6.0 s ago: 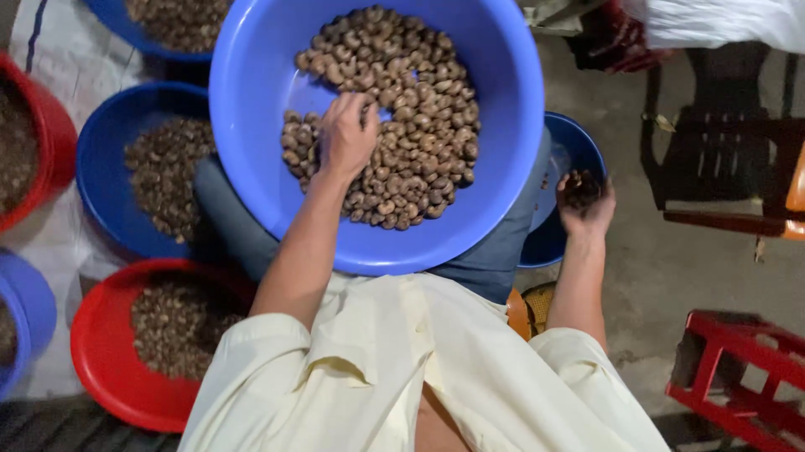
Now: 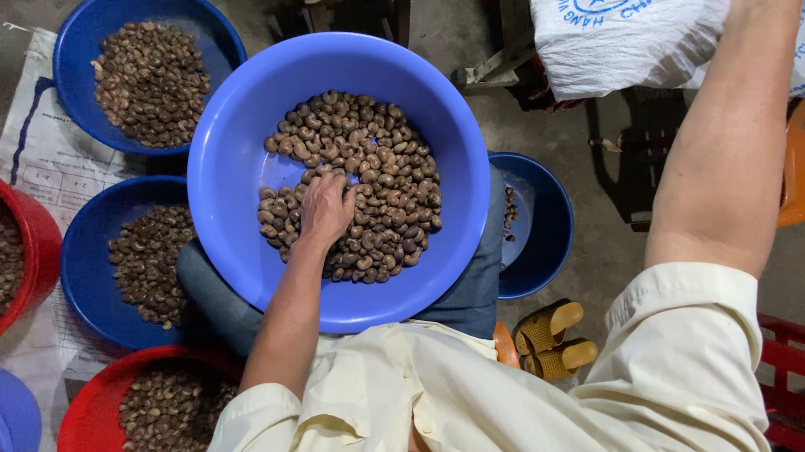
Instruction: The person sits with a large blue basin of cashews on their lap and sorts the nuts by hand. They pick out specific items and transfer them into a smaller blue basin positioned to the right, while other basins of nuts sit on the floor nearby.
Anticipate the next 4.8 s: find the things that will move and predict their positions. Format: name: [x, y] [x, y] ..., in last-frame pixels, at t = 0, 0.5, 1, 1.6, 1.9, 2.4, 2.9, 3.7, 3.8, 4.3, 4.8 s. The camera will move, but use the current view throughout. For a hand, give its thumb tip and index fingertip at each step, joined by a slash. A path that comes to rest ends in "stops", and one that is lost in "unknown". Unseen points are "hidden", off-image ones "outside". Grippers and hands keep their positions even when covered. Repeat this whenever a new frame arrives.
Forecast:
left hand: [353, 188]/[345, 187] [342, 181]/[340, 179] [329, 191]/[319, 175] [321, 183]/[314, 182] [321, 189]/[314, 182] [298, 180]/[297, 177] [306, 181]/[302, 174] [296, 190]/[302, 182] [302, 187]/[300, 180] [305, 161]/[306, 140] [311, 158]/[306, 153]

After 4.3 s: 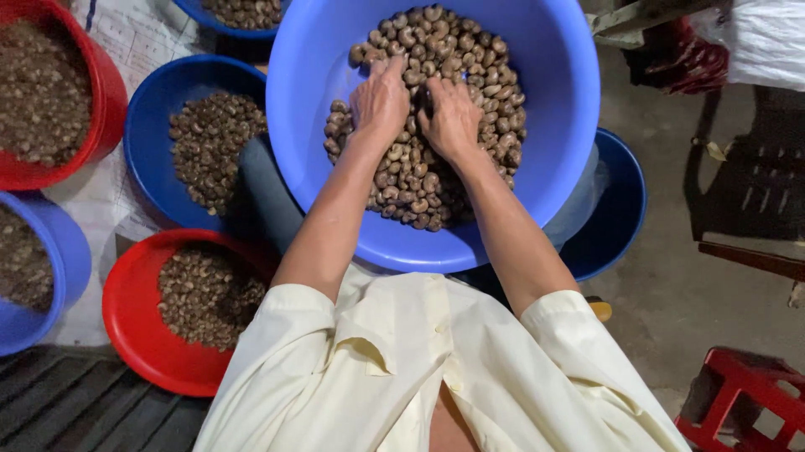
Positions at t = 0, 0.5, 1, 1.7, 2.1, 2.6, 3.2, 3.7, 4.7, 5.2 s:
handful of cashews: hidden hidden [417, 98] [415, 100] hidden hidden hidden [395, 85] [434, 110] [450, 120]
left hand: [394, 87]/[402, 63] [402, 86]/[398, 79] [430, 74]/[427, 82] [422, 79]/[421, 88] [403, 76]/[405, 74] [419, 103]/[401, 97] [418, 108]/[406, 106] [401, 49]/[417, 57] [422, 121]/[410, 118] [463, 115]/[468, 101]
right hand: [422, 111]/[430, 87] [432, 97]/[437, 80] [457, 64]/[454, 72] [452, 88]/[455, 79] [483, 89]/[488, 79] [455, 106]/[461, 84] [468, 70]/[466, 85] [429, 107]/[444, 96] [470, 89]/[458, 101] [473, 84]/[448, 90]

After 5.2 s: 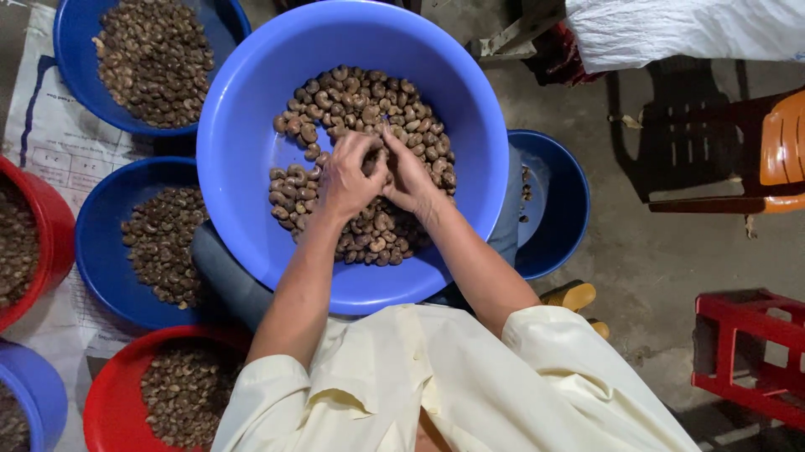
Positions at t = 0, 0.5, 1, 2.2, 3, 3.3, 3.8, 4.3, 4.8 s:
handful of cashews: [372, 163] [377, 169] [528, 145] hidden hidden hidden hidden hidden hidden
left hand: [380, 157]/[380, 144] [369, 143]/[364, 127] [340, 131]/[345, 126] [373, 181]/[368, 168] [355, 178]/[349, 166] [349, 190]/[349, 185] [323, 146]/[344, 161] [337, 165]/[341, 159] [353, 186]/[344, 184]
right hand: [383, 128]/[365, 137] [377, 124]/[363, 137] [551, 112]/[524, 117] [494, 139]/[498, 125] [380, 183]/[375, 165] [382, 174]/[370, 157] [382, 175]/[375, 163] [378, 205]/[377, 186] [369, 195]/[372, 188]

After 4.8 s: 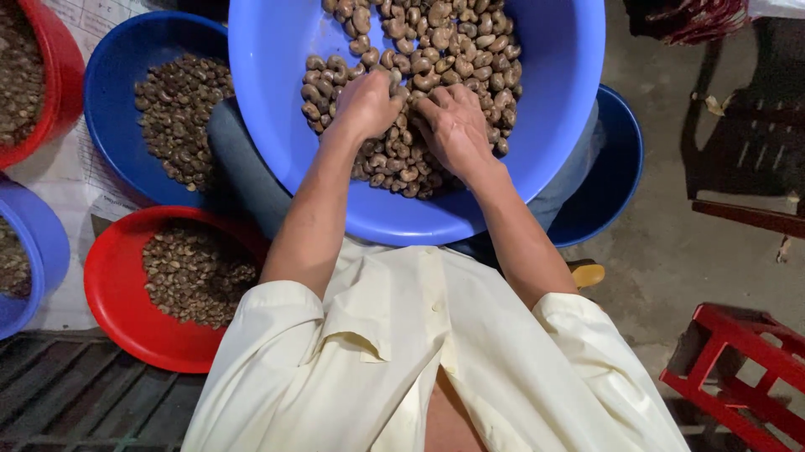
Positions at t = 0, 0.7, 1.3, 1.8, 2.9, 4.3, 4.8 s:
handful of cashews: hidden [390, 91] hidden hidden [406, 69] [597, 157] [603, 167]
left hand: [402, 104]/[392, 98] [411, 67]/[415, 70] [392, 64]/[392, 64] [392, 85]/[394, 84] [415, 32]/[419, 48] [414, 58]/[425, 53] [397, 49]/[404, 47]
right hand: [420, 118]/[425, 111] [449, 65]/[445, 80] [418, 100]/[421, 88] [522, 39]/[505, 63] [448, 86]/[439, 96] [616, 142]/[606, 140] [609, 153]/[609, 148]

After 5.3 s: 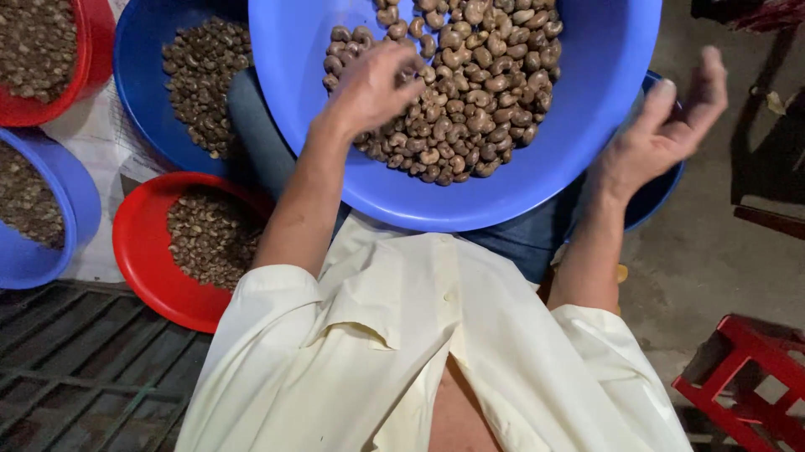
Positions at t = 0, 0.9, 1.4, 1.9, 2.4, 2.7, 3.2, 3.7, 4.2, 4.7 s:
handful of cashews: hidden hidden [498, 56] [493, 68] [487, 79] [507, 72] [455, 73] [409, 73] [424, 80] [447, 85]
left hand: [420, 85]/[422, 72] [408, 60]/[409, 71] [429, 100]/[421, 68] [432, 76]/[412, 64] [411, 51]/[413, 48] [428, 93]/[407, 65] [433, 77]/[416, 78] [418, 37]/[420, 48] [428, 51]/[426, 47] [416, 29]/[416, 20]
right hand: [672, 89]/[707, 62] [461, 84]/[442, 64] [504, 51]/[494, 27] [436, 94]/[439, 64] [477, 49]/[480, 42] [512, 14]/[500, 58] [445, 91]/[449, 78] [434, 70]/[447, 76] [435, 44]/[414, 64] [462, 32]/[435, 49]

